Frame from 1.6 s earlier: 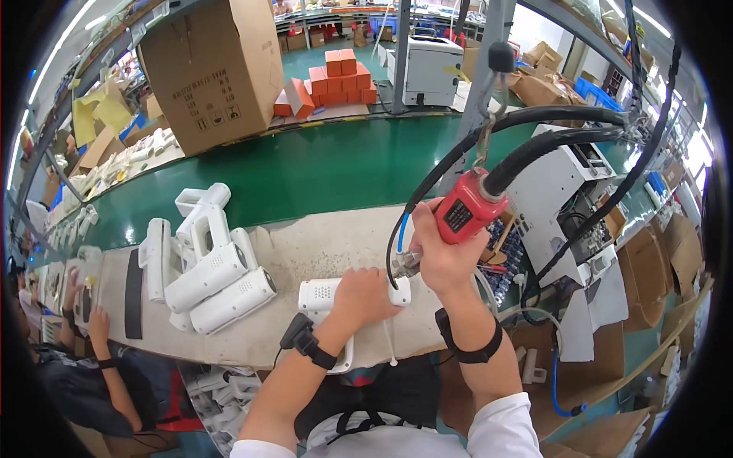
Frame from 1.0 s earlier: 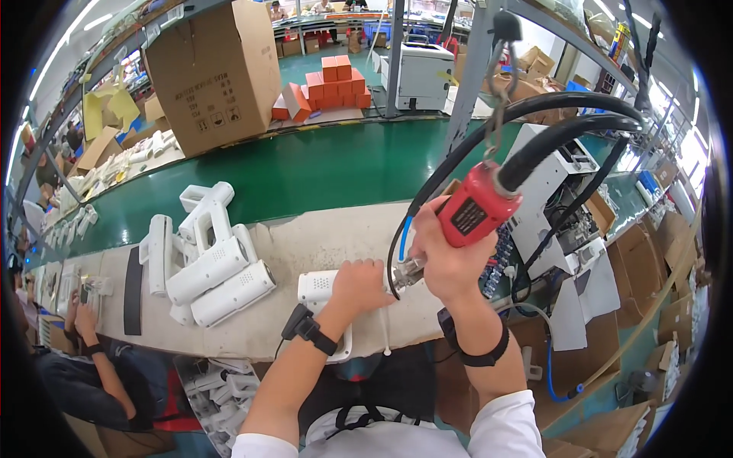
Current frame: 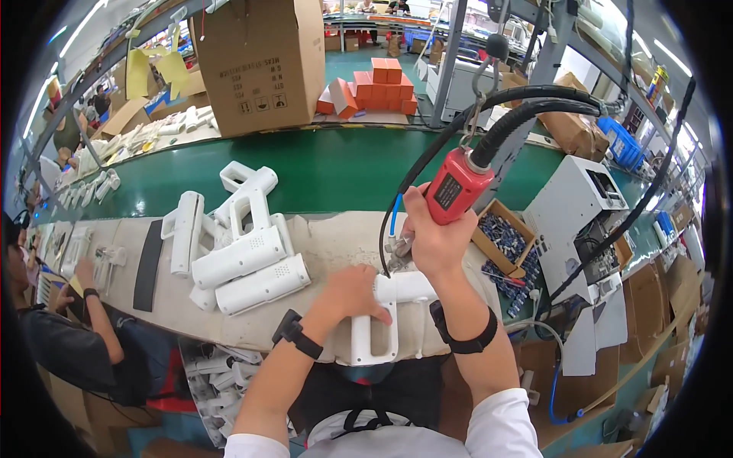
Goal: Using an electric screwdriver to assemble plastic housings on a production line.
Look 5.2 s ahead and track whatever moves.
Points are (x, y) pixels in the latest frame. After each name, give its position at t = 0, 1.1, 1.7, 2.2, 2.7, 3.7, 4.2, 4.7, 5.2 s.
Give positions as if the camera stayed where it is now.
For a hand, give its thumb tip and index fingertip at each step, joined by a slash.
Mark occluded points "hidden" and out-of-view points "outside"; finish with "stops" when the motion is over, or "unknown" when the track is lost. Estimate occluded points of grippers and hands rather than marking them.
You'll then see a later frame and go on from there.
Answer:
red electric screwdriver: (455, 191) (460, 215) (463, 221) (418, 180) (421, 196) (447, 207) (469, 217) (460, 235) (458, 236)
white plastic gun-shaped housing: (384, 293) (390, 284) (388, 282) (393, 286) (392, 286) (391, 284) (385, 270) (385, 249) (370, 251)
left hand: (387, 323)/(366, 286) (398, 304)/(380, 267) (385, 305)/(363, 274) (391, 307)/(357, 270) (389, 301)/(361, 269) (390, 309)/(359, 264) (392, 301)/(357, 260) (383, 283)/(353, 245) (379, 275)/(353, 241)
right hand: (411, 191)/(414, 196) (421, 215)/(424, 220) (422, 219)/(427, 220) (374, 181)/(379, 190) (378, 195)/(381, 199) (395, 210)/(399, 210) (417, 222)/(419, 222) (426, 239)/(431, 239) (400, 243)/(406, 239)

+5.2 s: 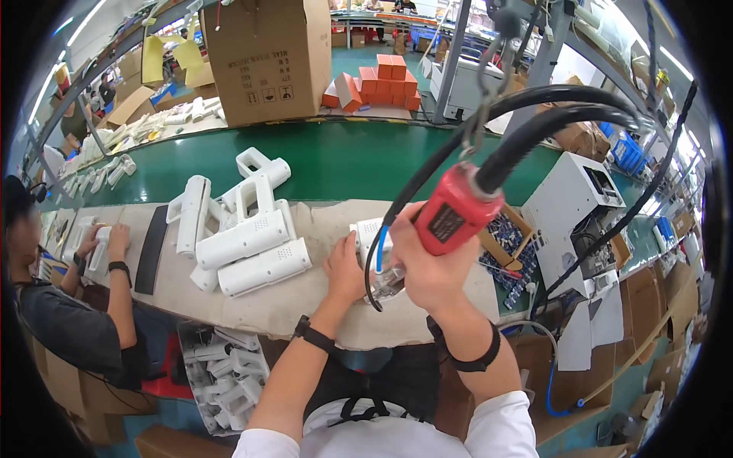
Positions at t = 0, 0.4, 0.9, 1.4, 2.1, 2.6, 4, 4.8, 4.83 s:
red electric screwdriver: (454, 214) (401, 235) (486, 206) (486, 206) (486, 206) (451, 169) (533, 219) (520, 215) (534, 216)
white plastic gun-shaped housing: (371, 238) (370, 235) (348, 279) (448, 384) hidden hidden hidden hidden hidden
white plastic gun-shaped housing: hidden hidden hidden hidden (261, 323) (306, 314) (370, 282) (367, 278) (368, 277)
left hand: (378, 263)/(354, 228) (378, 264)/(356, 233) (326, 317)/(298, 274) (375, 399)/(390, 347) (345, 370)/(350, 336) (363, 334)/(351, 290) (424, 303)/(415, 277) (425, 293)/(413, 268) (424, 293)/(412, 267)
right hand: (399, 217)/(405, 215) (363, 239)/(368, 239) (490, 270)/(519, 250) (493, 410)/(494, 387) (503, 423)/(499, 429) (420, 185)/(443, 155) (495, 209)/(499, 209) (480, 203)/(484, 205) (484, 203)/(488, 205)

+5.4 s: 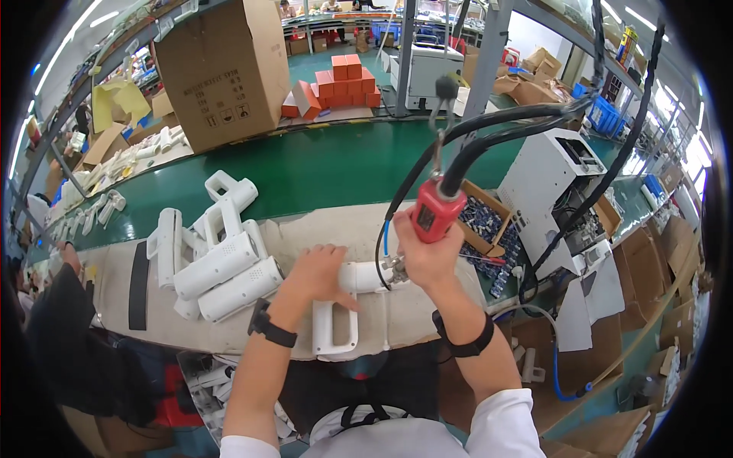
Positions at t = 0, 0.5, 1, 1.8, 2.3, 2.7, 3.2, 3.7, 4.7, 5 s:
red electric screwdriver: (435, 213) (409, 172) (383, 188) (420, 188) (462, 190) (470, 176) (482, 185) (446, 197) (370, 163) (352, 169)
white plastic gun-shaped housing: (347, 283) (358, 282) (359, 280) (359, 276) (358, 284) (344, 298) (345, 299) (359, 271) stops
left hand: (357, 304)/(347, 257) (364, 308)/(342, 273) (367, 304)/(341, 274) (371, 294)/(350, 255) (371, 279)/(367, 274) (373, 275)/(372, 270) (380, 284)/(377, 279) (354, 296)/(319, 257) (357, 298)/(324, 261) (359, 299)/(326, 264)
right hand: (400, 213)/(406, 214) (352, 176)/(359, 179) (340, 188)/(345, 190) (363, 199)/(369, 202) (400, 196)/(414, 172) (423, 183)/(426, 169) (427, 197)/(425, 181) (384, 202)/(390, 191) (313, 174)/(321, 175) (307, 177)/(311, 181)

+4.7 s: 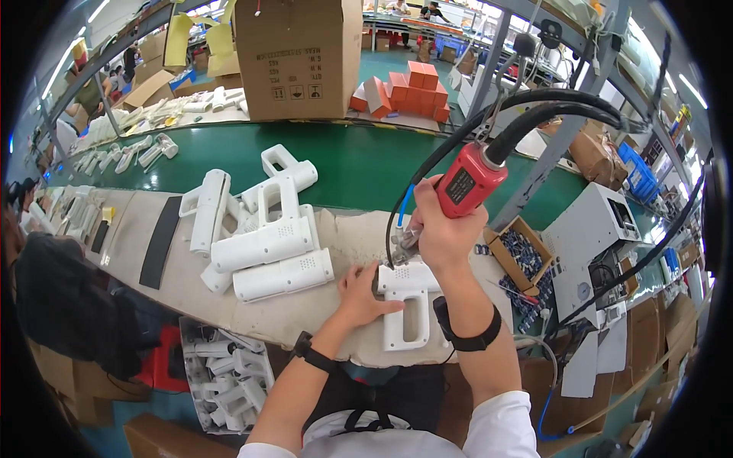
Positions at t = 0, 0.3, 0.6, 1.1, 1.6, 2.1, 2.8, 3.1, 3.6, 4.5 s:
red electric screwdriver: (467, 184) (444, 186) (466, 196) (424, 212) (469, 205) (502, 214) (463, 234) (482, 226) (453, 238) (420, 184)
white plastic gun-shaped housing: (410, 284) (406, 284) (412, 283) (409, 286) (409, 282) (405, 261) (403, 249) (396, 250) (399, 248) (478, 398)
left hand: (400, 307)/(373, 264) (402, 309)/(374, 267) (404, 301)/(376, 263) (405, 310)/(378, 266) (404, 308)/(374, 260) (404, 291)/(377, 250) (398, 280)/(374, 242) (397, 277)/(377, 239) (395, 280)/(382, 242) (298, 206)/(275, 179)
right hand: (424, 182)/(429, 185) (403, 182)/(405, 186) (416, 188)/(419, 191) (389, 215)/(393, 220) (427, 206)/(429, 208) (467, 216)/(468, 216) (449, 237)/(452, 239) (449, 236)/(451, 236) (421, 245)/(428, 240) (534, 420)/(521, 402)

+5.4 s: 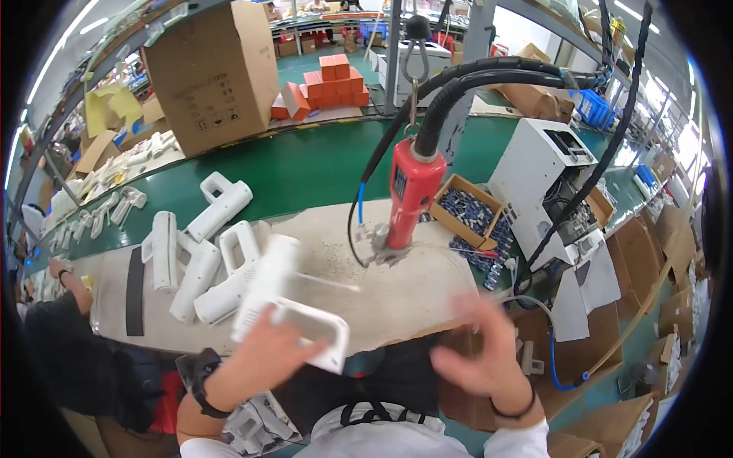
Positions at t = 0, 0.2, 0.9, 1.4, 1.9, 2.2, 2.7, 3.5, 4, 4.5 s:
red electric screwdriver: (412, 192) (404, 157) (415, 179) (417, 188) (396, 207) (415, 180) (345, 183) (363, 203) (342, 164) (342, 183)
white plastic gun-shaped housing: (273, 295) (323, 296) (318, 294) (318, 292) (313, 290) (328, 285) (352, 287) (351, 281) (362, 278) (363, 276)
left hand: (298, 351)/(323, 343) (313, 349)/(333, 344) (376, 291)/(358, 283) (373, 288)/(361, 265) (374, 301)/(360, 259) (338, 316)/(316, 277) (359, 308)/(332, 276) (366, 298)/(341, 260) (361, 297)/(329, 266) (359, 289)/(325, 263)
right hand: (438, 355)/(458, 299) (373, 185)/(385, 158) (373, 181)/(377, 186) (374, 188)/(379, 190) (358, 215)/(366, 219) (351, 190)/(357, 191) (313, 190)/(319, 200) (330, 216)/(335, 221) (301, 179)/(304, 185) (301, 193)/(305, 197)

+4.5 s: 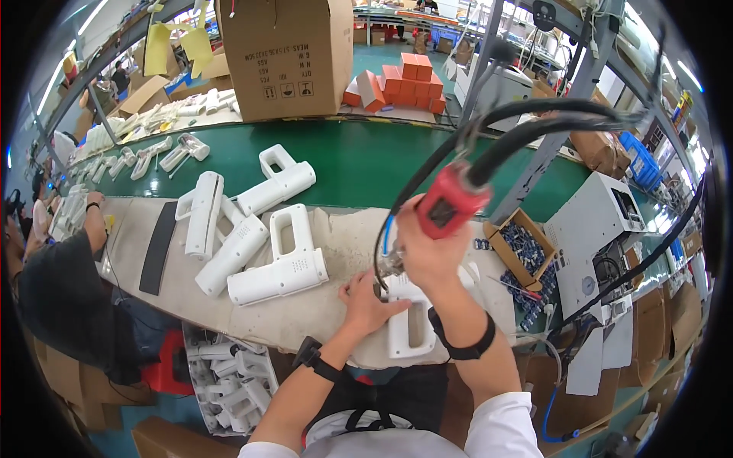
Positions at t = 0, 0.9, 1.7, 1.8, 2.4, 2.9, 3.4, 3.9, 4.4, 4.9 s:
red electric screwdriver: (449, 205) (496, 216) (545, 240) (554, 238) (526, 243) (439, 248) (520, 221) (520, 221) (520, 221) (523, 238)
white plastic gun-shaped housing: (412, 290) (409, 290) (406, 248) (407, 246) (405, 248) (390, 246) (372, 291) (451, 403) (533, 427) hidden
white plastic gun-shaped housing: (279, 273) (279, 273) (279, 273) (279, 273) (279, 273) (279, 273) (279, 273) (279, 273) (316, 305) (342, 310)
left hand: (408, 304)/(378, 269) (410, 312)/(381, 266) (398, 276)/(366, 237) (399, 277)/(366, 237) (400, 277)/(370, 238) (398, 276)/(368, 239) (355, 324)/(324, 281) (294, 305)/(291, 253) (317, 363)/(345, 326) (368, 285)/(354, 230)
right hand: (401, 203)/(404, 208) (430, 216)/(432, 215) (479, 234)/(486, 234) (489, 233)/(494, 234) (466, 238)/(468, 243) (399, 252)/(403, 252) (528, 277)/(545, 251) (503, 412)/(488, 405) (535, 445)/(522, 445) (491, 247)/(539, 201)

